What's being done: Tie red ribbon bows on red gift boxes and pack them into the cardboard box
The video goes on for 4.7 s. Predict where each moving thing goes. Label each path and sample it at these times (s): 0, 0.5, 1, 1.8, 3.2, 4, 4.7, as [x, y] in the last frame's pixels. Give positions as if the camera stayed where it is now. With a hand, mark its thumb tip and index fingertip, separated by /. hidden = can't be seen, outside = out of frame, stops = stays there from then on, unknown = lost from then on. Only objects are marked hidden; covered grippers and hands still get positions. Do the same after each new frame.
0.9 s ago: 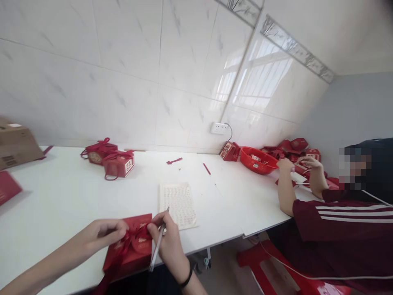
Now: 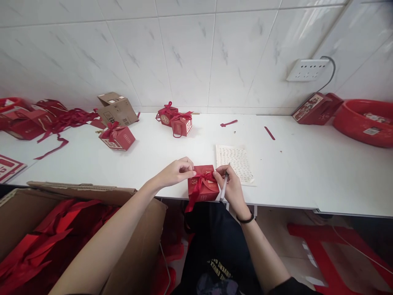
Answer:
red gift box with ribbon bow: [203, 184] [202, 184] [203, 183] [201, 184] [201, 185] [198, 172] [192, 172]
pen with black tip: [224, 187] [227, 186] [230, 186] [227, 184] [247, 213] [255, 189] [272, 185]
left hand: [198, 173]/[187, 179] [197, 171]/[189, 178] [198, 173]/[190, 178] [193, 179]/[191, 176] [207, 177]/[203, 177] [211, 185]/[212, 162] [259, 208]/[257, 182]
right hand: [215, 172]/[217, 174] [216, 171]/[218, 173] [217, 169]/[221, 172] [215, 170]/[219, 172] [233, 193]/[236, 195] [254, 181]/[254, 180] [266, 175]/[266, 178]

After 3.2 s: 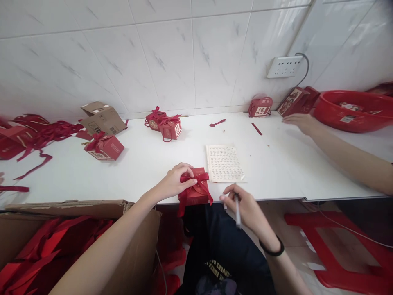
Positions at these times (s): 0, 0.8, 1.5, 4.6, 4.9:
red gift box with ribbon bow: [194, 188] [190, 175] [183, 176] hidden hidden
pen with black tip: [238, 211] [246, 185] [261, 180] hidden [243, 190]
lined paper notebook: [225, 163] [225, 163] [222, 165] hidden [210, 169]
left hand: [196, 180]/[193, 180] [201, 187]/[201, 164] [251, 204]/[247, 179] outside [184, 187]/[187, 182]
right hand: [222, 193]/[226, 195] [244, 178]/[244, 177] [255, 171]/[256, 173] unknown

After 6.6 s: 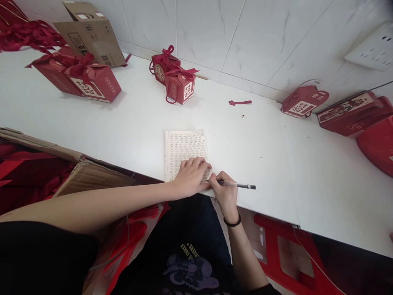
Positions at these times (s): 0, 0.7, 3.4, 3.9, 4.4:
pen with black tip: [233, 184] [233, 184] hidden hidden [219, 198]
lined paper notebook: [187, 157] [186, 158] hidden hidden [194, 171]
red gift box with bow and white label: [96, 82] [96, 82] outside [28, 198] [45, 179]

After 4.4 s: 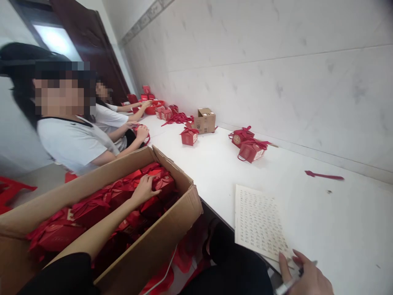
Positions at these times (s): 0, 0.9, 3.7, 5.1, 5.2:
lined paper notebook: [261, 225] [262, 215] [264, 199] [284, 241] [287, 242]
left hand: [159, 190]/[157, 179] [246, 199]/[236, 198] [264, 203]/[292, 219] [257, 241]/[262, 222] [258, 248]/[260, 224]
right hand: [281, 250]/[290, 250] [289, 251]/[293, 259] unknown

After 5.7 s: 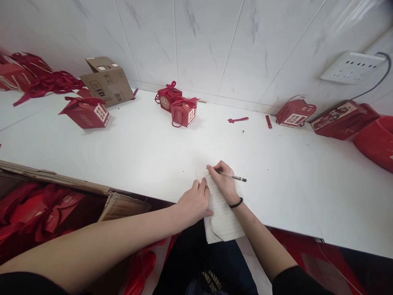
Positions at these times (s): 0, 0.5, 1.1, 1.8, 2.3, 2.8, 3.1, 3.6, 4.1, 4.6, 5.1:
pen with black tip: [230, 176] [228, 172] [227, 172] [235, 171] [238, 168] [227, 170] [235, 166] [263, 165] [230, 208] [274, 203] [229, 210]
lined paper notebook: [220, 209] [219, 209] [218, 210] [220, 212] [229, 201] [229, 201] [229, 201] [229, 201] [229, 201] [239, 198] [227, 191]
red gift box with bow and cord handle: [184, 112] [184, 112] [184, 112] [184, 112] [184, 112] [181, 112] [182, 129] [193, 186] [192, 193] stops
left hand: [212, 213]/[206, 190] [212, 214]/[207, 190] [212, 213]/[206, 189] [212, 215]/[207, 190] [189, 154]/[184, 143] [186, 113]/[171, 100] [181, 138]/[171, 121] [198, 181]/[180, 171] [194, 183]/[193, 180] stops
right hand: [209, 165]/[215, 173] [210, 169]/[217, 177] [211, 170]/[219, 177] [217, 167]/[223, 176] [225, 156]/[223, 167] [212, 159]/[215, 170] [220, 157]/[221, 169] [244, 152]/[231, 158] [211, 183]/[214, 182] [262, 184]/[261, 178] [224, 193]/[222, 190]

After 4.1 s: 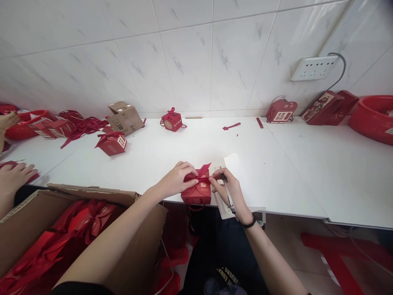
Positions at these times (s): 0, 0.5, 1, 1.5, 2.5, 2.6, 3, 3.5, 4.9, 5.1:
pen with black tip: [228, 195] [267, 188] [234, 203] [237, 213] [272, 189] [270, 188] [245, 199] [243, 198] [244, 228] [245, 228]
lined paper notebook: [227, 187] [237, 188] [229, 186] [230, 187] [233, 186] [234, 185] [225, 184] [224, 186] [230, 185] [229, 184]
red gift box with bow and cord handle: [196, 188] [196, 186] [197, 185] [197, 187] [192, 181] stops
left hand: [197, 180]/[197, 179] [197, 180]/[197, 179] [197, 179]/[196, 178] [196, 178]/[198, 178] [222, 207]/[228, 199] [224, 206]/[229, 199] [220, 204]/[226, 201] [219, 202]/[232, 194] [223, 217]/[233, 199] [226, 213]/[231, 199]
right hand: [210, 177]/[213, 177] [253, 173]/[254, 170] [227, 189]/[225, 187] [228, 195]/[224, 195] [268, 178]/[263, 171] [263, 177]/[260, 170] [241, 185]/[236, 182] [236, 186]/[233, 182] [232, 209]/[232, 207] [233, 207]/[231, 206]

